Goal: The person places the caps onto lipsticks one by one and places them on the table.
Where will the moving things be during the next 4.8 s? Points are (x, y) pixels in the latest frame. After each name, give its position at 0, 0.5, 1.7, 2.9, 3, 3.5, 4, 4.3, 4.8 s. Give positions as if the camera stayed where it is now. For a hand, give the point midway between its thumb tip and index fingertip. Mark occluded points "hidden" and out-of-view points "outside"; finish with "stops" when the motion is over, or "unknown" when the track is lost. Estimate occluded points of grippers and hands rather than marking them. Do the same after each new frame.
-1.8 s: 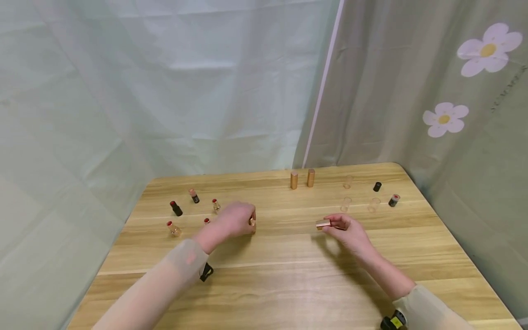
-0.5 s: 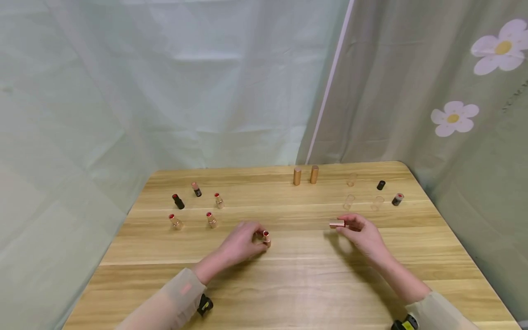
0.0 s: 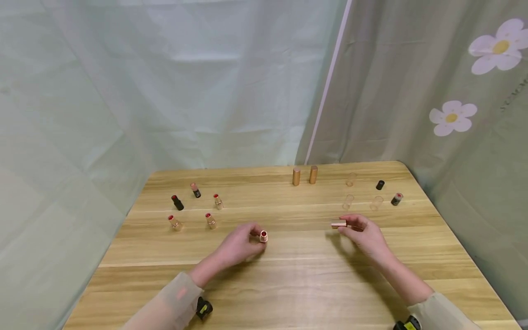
rose-gold lipstick body: (263, 237) (264, 231) (285, 228) (280, 230) (280, 230) (285, 231) (284, 217) (285, 213) (283, 203)
rose-gold lipstick cap: (339, 224) (336, 223) (307, 226) (294, 228) (294, 228) (294, 226) (290, 213) (287, 206) (283, 194)
left hand: (256, 243) (255, 238) (272, 233) (275, 233) (276, 234) (281, 233) (279, 219) (278, 211) (273, 200)
right hand: (331, 224) (329, 223) (300, 225) (290, 227) (290, 227) (289, 226) (310, 218) (327, 217) (336, 219)

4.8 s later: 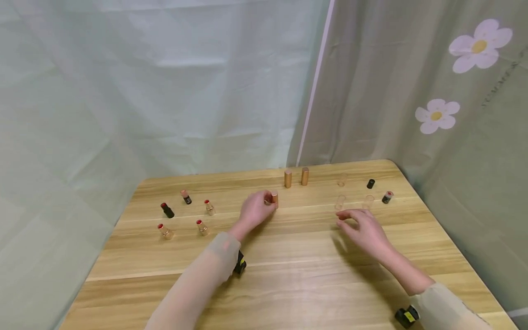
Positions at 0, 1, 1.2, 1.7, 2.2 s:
rose-gold lipstick body: (276, 205) (268, 185) stops
rose-gold lipstick cap: (275, 197) (267, 177) stops
left hand: (266, 203) (258, 179) (254, 171) (256, 166) (289, 215)
right hand: (329, 219) (340, 220) (354, 209) (368, 194) (359, 197)

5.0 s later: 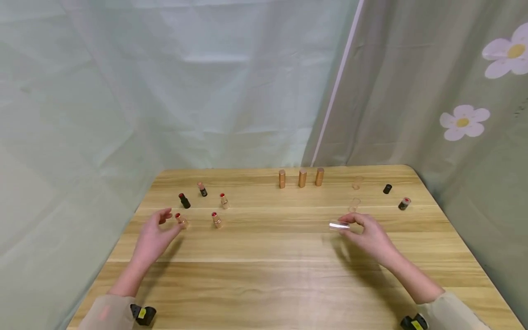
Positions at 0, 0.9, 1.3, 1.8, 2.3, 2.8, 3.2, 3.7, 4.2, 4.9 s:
clear lipstick cap: (339, 226) (339, 230) (340, 228) (342, 226) (329, 227) (314, 231) (312, 232) (306, 234) (302, 234) (301, 229)
red lipstick in gold tube: (181, 221) (178, 219) (181, 206) (227, 210) (275, 224) (288, 231) (290, 232) (293, 233) stops
left hand: (166, 216) (170, 222) (174, 212) (217, 217) (262, 229) (274, 232) (278, 234) (282, 236) (283, 236) (288, 238)
right hand: (331, 228) (332, 230) (331, 228) (334, 226) (321, 227) (306, 231) (304, 232) (298, 234) (295, 235) (290, 230)

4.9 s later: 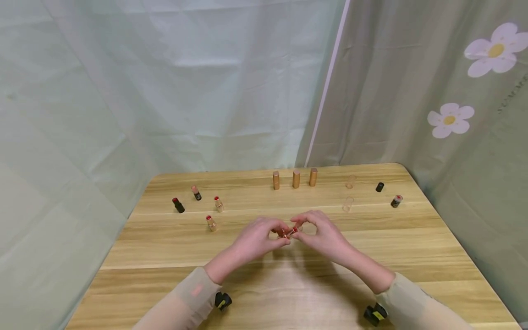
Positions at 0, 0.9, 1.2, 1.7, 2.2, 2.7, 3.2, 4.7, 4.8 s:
clear lipstick cap: (295, 229) (266, 190) (264, 186) (263, 182) stops
red lipstick in gold tube: (288, 235) (265, 196) (264, 191) (264, 187) stops
left hand: (282, 238) (259, 197) (257, 191) (255, 188) (254, 179) (247, 168) (253, 176) (274, 252) (273, 252)
right hand: (284, 230) (330, 214) (342, 215) (346, 217) (350, 218) (351, 210) (350, 204) (338, 199) (338, 199)

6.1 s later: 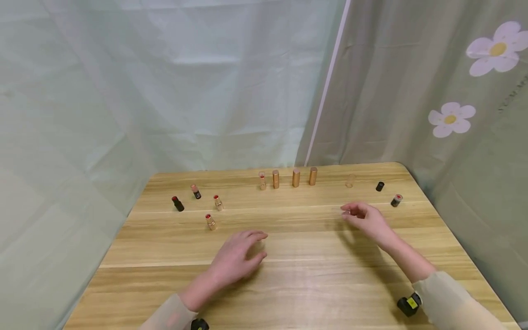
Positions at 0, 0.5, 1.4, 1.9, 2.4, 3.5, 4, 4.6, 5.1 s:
clear lipstick cap: (342, 214) (341, 216) (340, 217) (338, 217) (332, 217) (310, 227) (304, 229) stops
red lipstick in gold tube: (210, 222) (210, 222) (210, 221) (218, 220) (251, 226) (287, 229) (290, 230) stops
left hand: (257, 245) (202, 214) (203, 225) (210, 225) (240, 233) (275, 234) (280, 235) stops
right hand: (334, 213) (335, 214) (333, 216) (331, 216) (326, 217) (303, 227) (297, 229) (295, 231) (294, 232)

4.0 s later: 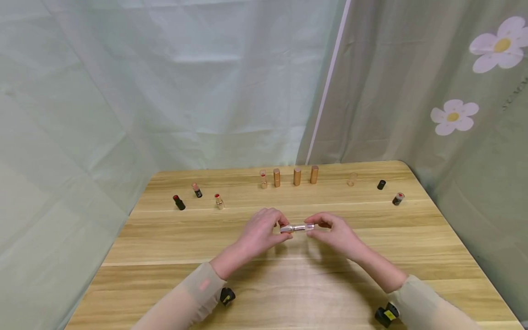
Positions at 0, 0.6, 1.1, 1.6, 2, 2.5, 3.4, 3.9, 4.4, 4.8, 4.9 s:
clear lipstick cap: (305, 227) (304, 229) (302, 230) (300, 224) (290, 215) (260, 195) (252, 184) (249, 178) stops
red lipstick in gold tube: (291, 228) (293, 230) (292, 230) (292, 228) (282, 219) (257, 199) (252, 189) (250, 184) stops
left hand: (280, 234) (282, 235) (283, 236) (283, 232) (275, 223) (253, 200) (246, 190) (242, 184) (237, 169) (236, 160) (235, 159)
right hand: (298, 228) (296, 230) (294, 230) (289, 224) (295, 218) (328, 214) (342, 218) (343, 219) (343, 217) (345, 210) (347, 208)

